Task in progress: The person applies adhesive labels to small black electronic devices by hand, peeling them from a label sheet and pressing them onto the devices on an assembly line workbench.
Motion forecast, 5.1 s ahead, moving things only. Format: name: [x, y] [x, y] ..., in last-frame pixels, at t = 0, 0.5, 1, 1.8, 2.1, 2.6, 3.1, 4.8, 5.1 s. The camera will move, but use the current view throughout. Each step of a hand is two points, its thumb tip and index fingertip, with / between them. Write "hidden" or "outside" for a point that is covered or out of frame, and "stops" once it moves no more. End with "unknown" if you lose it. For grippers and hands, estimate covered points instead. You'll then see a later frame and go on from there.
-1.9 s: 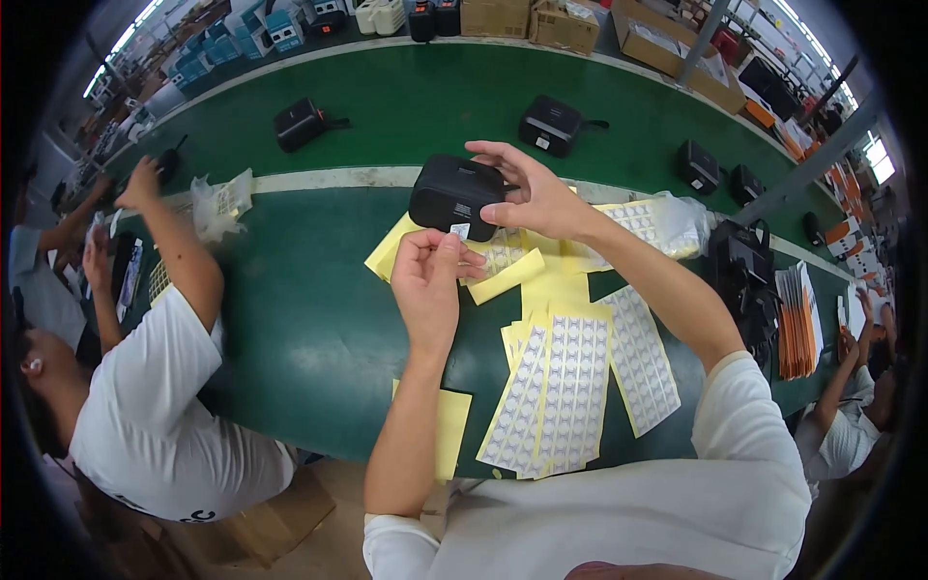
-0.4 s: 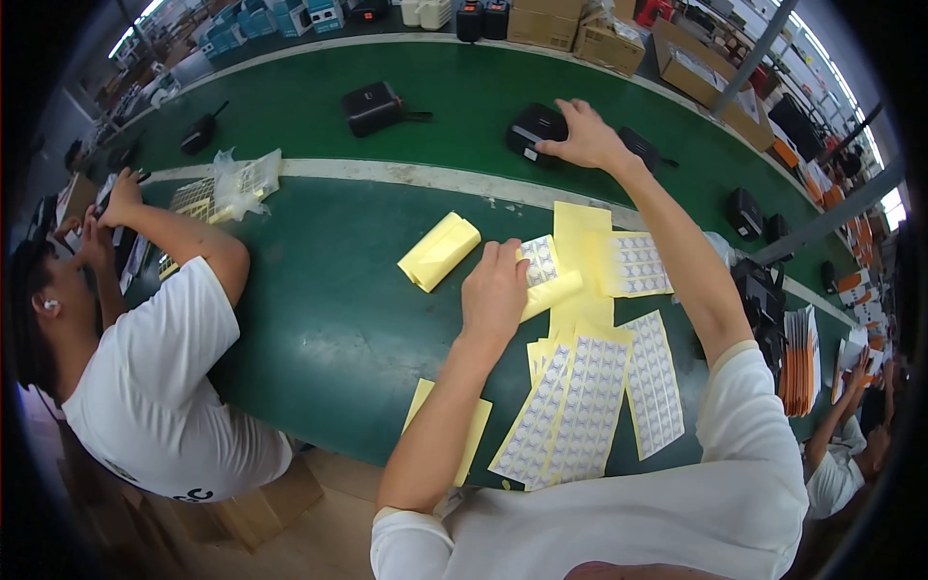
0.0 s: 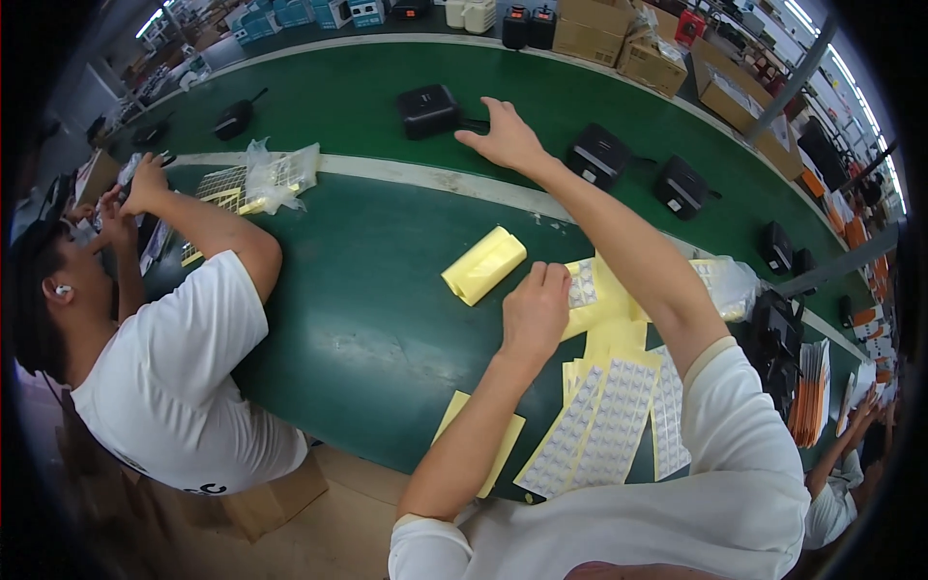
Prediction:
black portable speaker: [429, 112] [436, 103] [573, 199] [570, 244] [556, 243] [544, 238] [534, 236] [595, 170] [595, 170]
curled yellow label sheet: [580, 294] [576, 320] [592, 311] [592, 311] [592, 311] [592, 311] [592, 311] [570, 312] [568, 314]
small white label: hidden hidden [537, 250] [495, 258] [496, 260] [498, 258] [498, 257] [582, 187] [582, 187]
left hand: [568, 280]/[560, 280] [566, 285]/[562, 278] [549, 269]/[545, 270] [537, 270]/[535, 273] [535, 269]/[532, 275] [535, 269]/[533, 273] [537, 267]/[531, 272] [534, 274]/[531, 265] [540, 279]/[536, 272]
right hand: [460, 137]/[488, 98] [424, 128]/[468, 91] [570, 203]/[566, 144] [575, 270]/[571, 201] [574, 274]/[572, 202] [573, 271]/[576, 198] [574, 272]/[575, 199] [556, 275]/[564, 278] [554, 278]/[566, 280]

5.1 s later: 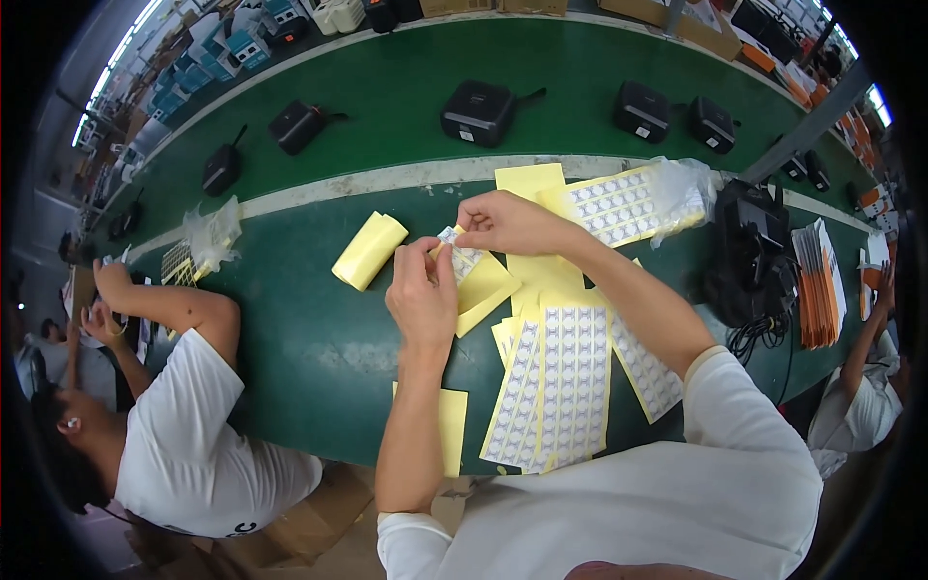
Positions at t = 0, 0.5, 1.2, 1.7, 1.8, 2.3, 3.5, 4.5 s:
black portable speaker: [296, 126] [296, 126] [296, 126] [296, 126] [296, 126] [296, 126] [373, 98] [428, 209]
small white label: hidden hidden [442, 242] [423, 246] [425, 243] [415, 239] [457, 236] [420, 238]
left hand: [444, 250]/[437, 245] [446, 249]/[441, 249] [435, 247]/[431, 248] [417, 250]/[418, 252] [418, 250]/[421, 253] [410, 244]/[413, 247] [446, 247]/[444, 250] [413, 247]/[423, 251]
right hand: [459, 244]/[476, 241] [462, 248]/[479, 243] [458, 243]/[461, 240] [448, 241]/[446, 236] [452, 241]/[450, 237] [445, 234]/[449, 237] [374, 125]/[400, 77] [451, 232]/[451, 169]

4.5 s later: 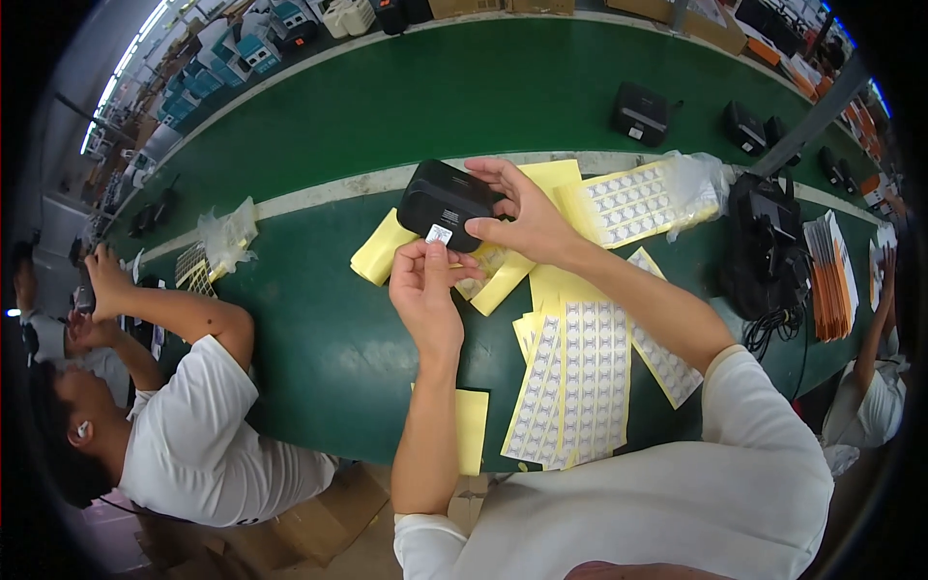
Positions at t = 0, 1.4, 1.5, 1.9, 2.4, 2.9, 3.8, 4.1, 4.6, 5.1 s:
black portable speaker: [448, 204] [440, 200] [441, 159] [460, 114] [541, 104] stops
curled yellow label sheet: [494, 277] [494, 277] [494, 277] [503, 265] [508, 264] [509, 262] [503, 267] [505, 266] [499, 272] [487, 262]
small white label: [438, 235] [430, 231] [431, 185] [456, 136] [536, 126] stops
left hand: [433, 242]/[443, 247] [437, 233]/[444, 248] [443, 236]/[444, 242] [486, 257]/[473, 242] [474, 241]/[470, 242] [465, 245]/[464, 240] [471, 249]/[470, 257] [482, 249]/[479, 252] [469, 247]/[469, 258] [444, 243]/[449, 246]
right hand: [470, 228]/[468, 166] [476, 213]/[477, 143] [470, 176]/[478, 114] [479, 134]/[488, 81] [492, 214]/[491, 215] [486, 231]/[492, 233] [482, 246]/[486, 238] [491, 239]/[493, 233] [486, 242]/[488, 236] [489, 228]/[492, 212]

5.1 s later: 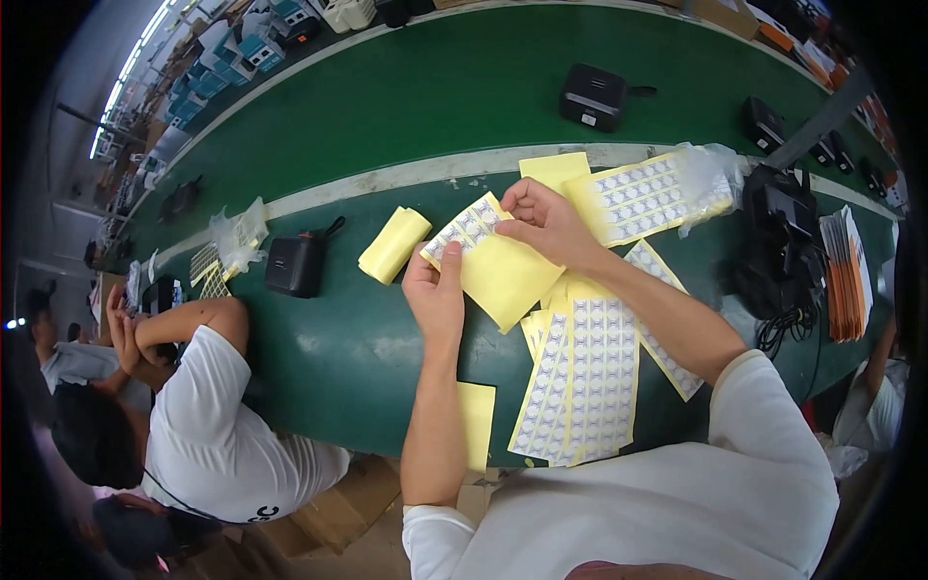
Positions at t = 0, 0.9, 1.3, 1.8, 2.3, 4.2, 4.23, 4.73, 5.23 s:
curled yellow label sheet: [493, 261] [509, 268] [507, 268] [505, 272] [504, 273] [501, 269] [501, 270] [514, 282] [519, 286]
left hand: [451, 241]/[456, 243] [474, 244]/[482, 249] [482, 243]/[484, 238] [473, 246]/[479, 252] [470, 246]/[469, 243] [462, 246]/[460, 241] [464, 247]/[461, 241] [474, 253]/[466, 242] [489, 248]/[483, 244]
right hand: [497, 226]/[499, 208] [498, 227]/[491, 225] [501, 224]/[502, 222] [498, 226]/[492, 213] [495, 230]/[495, 229] [490, 234]/[494, 232] [489, 235]/[494, 234] [488, 255]/[498, 249] [492, 252]/[499, 241]

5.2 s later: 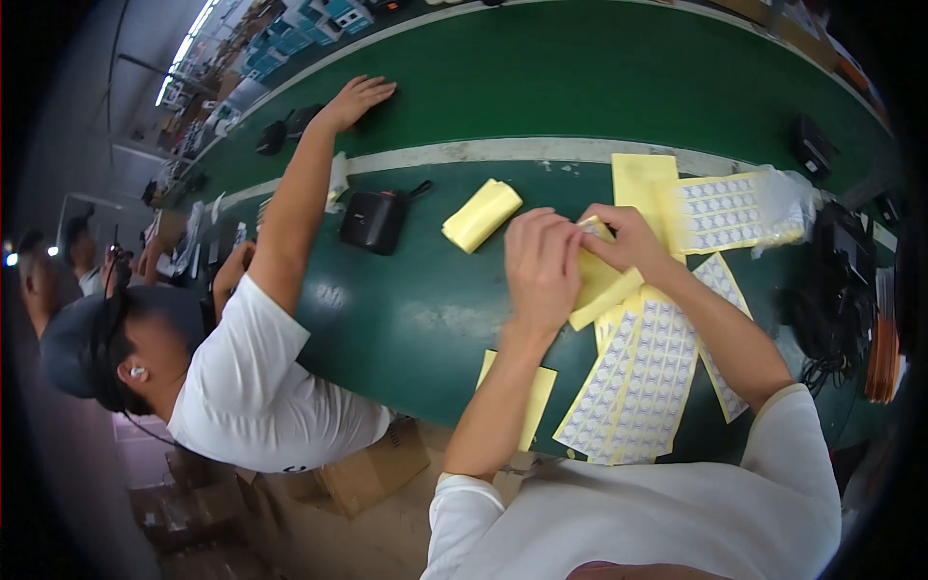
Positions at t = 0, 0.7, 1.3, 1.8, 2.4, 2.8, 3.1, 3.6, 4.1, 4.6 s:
black portable speaker: hidden [374, 95] [374, 95] [374, 95] [374, 95] [374, 95] [374, 95] [398, 81] [438, 82] [482, 106]
curled yellow label sheet: [600, 275] [598, 277] [588, 260] [594, 260] [588, 267] stops
small white label: hidden hidden [496, 182] [519, 185] [542, 213] [536, 214] [520, 212] [529, 209] [537, 214] [535, 219]
left hand: [576, 234]/[571, 229] [578, 234]/[576, 229] [537, 226]/[502, 195] [555, 234]/[518, 199] [534, 227]/[532, 224] [547, 225]/[544, 221] [544, 222]/[541, 221] [553, 225]/[550, 224] [556, 217]/[553, 216] [551, 215]/[550, 213]
right hand: [576, 239]/[584, 230] [585, 239]/[586, 234] [584, 225]/[589, 227] [585, 218]/[586, 215] [593, 225]/[581, 198] [594, 159]/[591, 146] [475, 108]/[490, 70] [442, 104]/[461, 57] [482, 98]/[497, 49] [535, 99]/[545, 61]

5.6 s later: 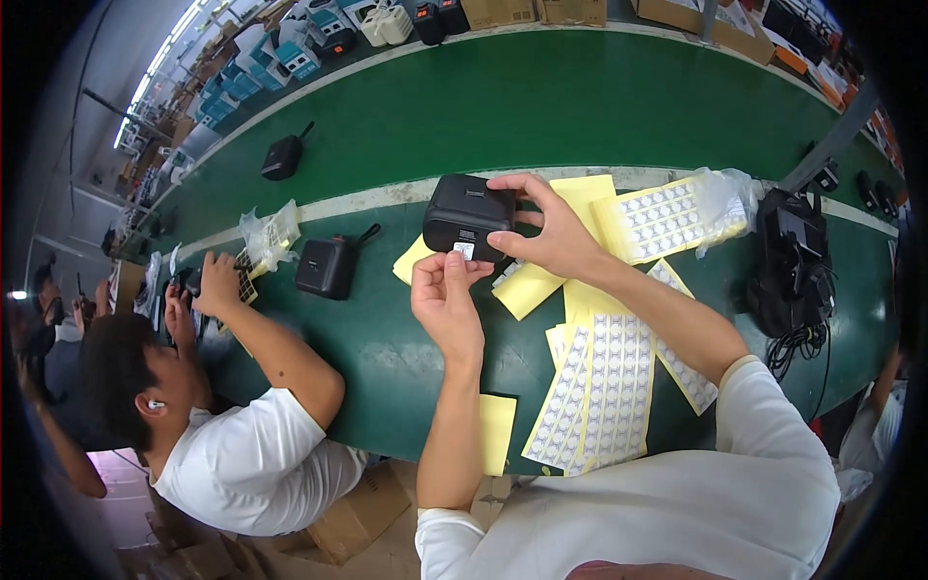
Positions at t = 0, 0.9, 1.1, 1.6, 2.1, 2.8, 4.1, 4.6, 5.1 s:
black portable speaker: [468, 216] [487, 121] [483, 131] [598, 114] stops
small white label: [464, 251] [474, 138] [477, 155] [599, 144] stops
left hand: [451, 252]/[456, 254] [505, 261]/[495, 251] [519, 271]/[507, 257] [509, 259]/[501, 252] [506, 260]/[499, 250] [497, 257]/[489, 254] [485, 255]/[483, 254] stops
right hand: [496, 240]/[494, 185] [494, 135]/[509, 95] [505, 160]/[507, 117] [522, 233]/[526, 242] [528, 244]/[524, 246] [518, 256]/[521, 250] [516, 251]/[504, 241] [529, 204]/[519, 204] [529, 204]/[521, 210]

